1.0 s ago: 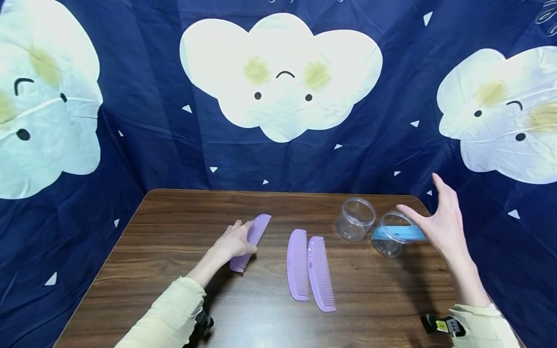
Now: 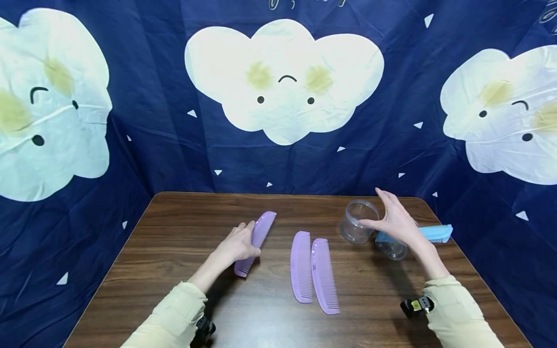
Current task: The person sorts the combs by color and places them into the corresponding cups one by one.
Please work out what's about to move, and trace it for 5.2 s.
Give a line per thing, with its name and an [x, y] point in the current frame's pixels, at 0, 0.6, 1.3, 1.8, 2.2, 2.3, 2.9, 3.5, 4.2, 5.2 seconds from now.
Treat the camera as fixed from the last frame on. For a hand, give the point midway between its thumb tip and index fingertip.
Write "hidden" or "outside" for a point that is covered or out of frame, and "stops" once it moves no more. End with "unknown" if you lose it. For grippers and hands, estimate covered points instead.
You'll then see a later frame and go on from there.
purple comb: [258, 241] [260, 238] [263, 229] [268, 221] [271, 220] [272, 219] [282, 215] [296, 210] [314, 207] [324, 219]
clear plastic cup: [359, 221] [358, 222] [356, 223] [350, 229] [346, 233] [344, 236] [338, 242] [331, 245] [325, 246] [326, 247]
purple comb: [324, 276] [324, 276] [324, 276] [324, 276] [324, 276] [323, 277] [318, 277] [312, 280] [308, 283] [308, 285]
purple comb: [301, 267] [301, 267] [301, 267] [301, 267] [301, 267] [301, 267] [293, 268] [284, 272] [279, 277] [277, 274]
left hand: [247, 238] [250, 238] [253, 227] [259, 219] [262, 218] [263, 217] [274, 213] [288, 207] [307, 204] [319, 214]
right hand: [363, 205] [357, 212] [353, 217] [346, 224] [342, 229] [340, 231] [334, 236] [325, 239] [320, 241] [318, 241]

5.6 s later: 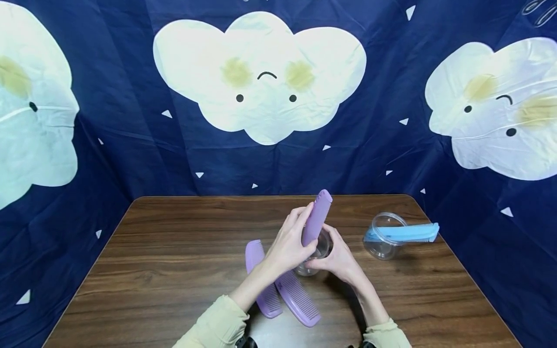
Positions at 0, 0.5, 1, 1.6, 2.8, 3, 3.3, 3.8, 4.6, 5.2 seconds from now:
purple comb: [312, 226] [314, 233] [319, 239] stops
left hand: [307, 222] [306, 226] [289, 231] [278, 245] [289, 278] [291, 283] [294, 291] [292, 295] [291, 295] [289, 289]

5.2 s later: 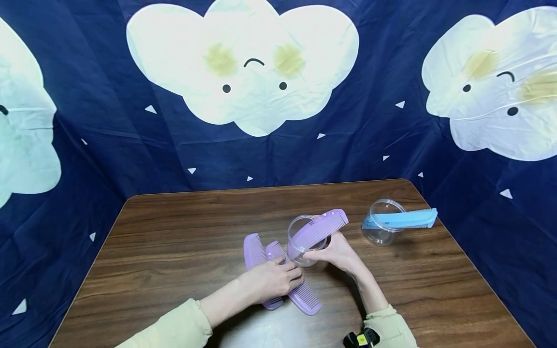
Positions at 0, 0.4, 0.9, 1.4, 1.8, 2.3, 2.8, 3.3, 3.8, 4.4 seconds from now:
purple comb: [292, 280] [291, 280] [294, 280] [299, 280] [304, 276] [305, 261] [308, 244] [311, 220] [316, 213] [316, 216]
left hand: [287, 283] [289, 284] [288, 285] [292, 282] [297, 278] [300, 263] [303, 245] [307, 222] [313, 214] [313, 216]

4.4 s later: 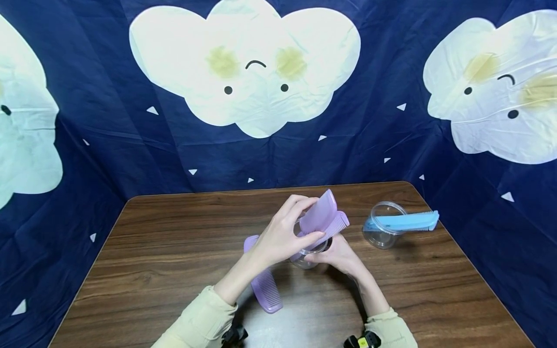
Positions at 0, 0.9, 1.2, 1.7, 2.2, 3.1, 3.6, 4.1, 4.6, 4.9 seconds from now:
purple comb: [317, 217] [320, 229] stops
left hand: [314, 218] [309, 222] [302, 227] [293, 238] [281, 251] [267, 268] [259, 277] [252, 282] stops

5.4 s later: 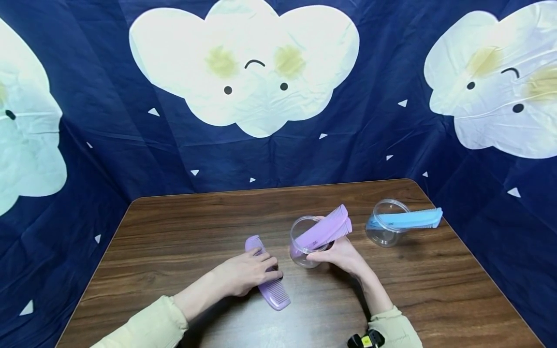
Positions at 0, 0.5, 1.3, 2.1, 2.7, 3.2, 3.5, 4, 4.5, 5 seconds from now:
purple comb: [265, 274] [266, 272] [274, 265] [286, 249] [295, 225] [301, 217] [305, 216] [310, 220] [309, 223] [308, 224]
left hand: [260, 281] [262, 278] [269, 266] [281, 248] [289, 226] [293, 217] [299, 217] [306, 221] [305, 225] [304, 225]

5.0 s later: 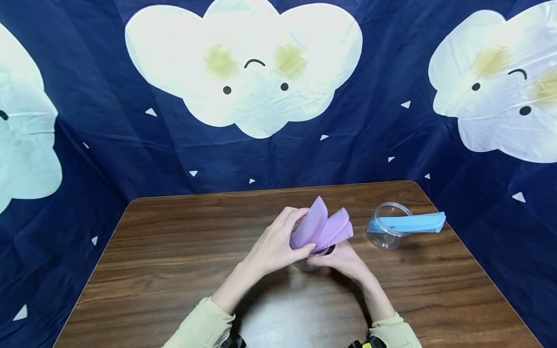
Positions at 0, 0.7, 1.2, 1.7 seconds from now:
purple comb: [308, 227] [320, 233] stops
left hand: [305, 229] [303, 226] [296, 225] [287, 228]

